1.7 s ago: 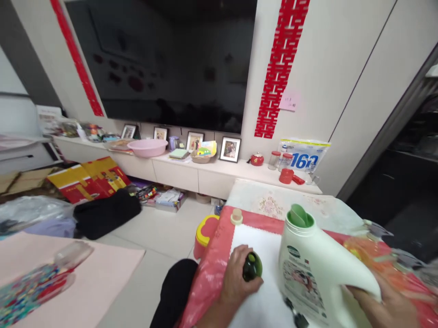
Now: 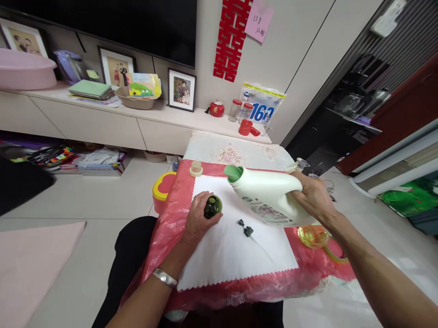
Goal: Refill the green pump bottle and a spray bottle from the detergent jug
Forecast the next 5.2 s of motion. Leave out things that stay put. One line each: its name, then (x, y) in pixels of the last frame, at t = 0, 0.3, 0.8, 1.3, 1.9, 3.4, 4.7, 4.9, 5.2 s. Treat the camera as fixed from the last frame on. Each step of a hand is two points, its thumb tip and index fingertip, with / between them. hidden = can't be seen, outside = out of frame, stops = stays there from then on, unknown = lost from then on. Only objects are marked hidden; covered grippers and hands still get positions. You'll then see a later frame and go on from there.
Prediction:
right hand: (295, 189)/(288, 186) (294, 192)/(282, 185) (286, 191)/(280, 191) (284, 189)/(278, 188) (285, 185)/(282, 187) (285, 184)/(283, 185) (286, 183)/(284, 184) stops

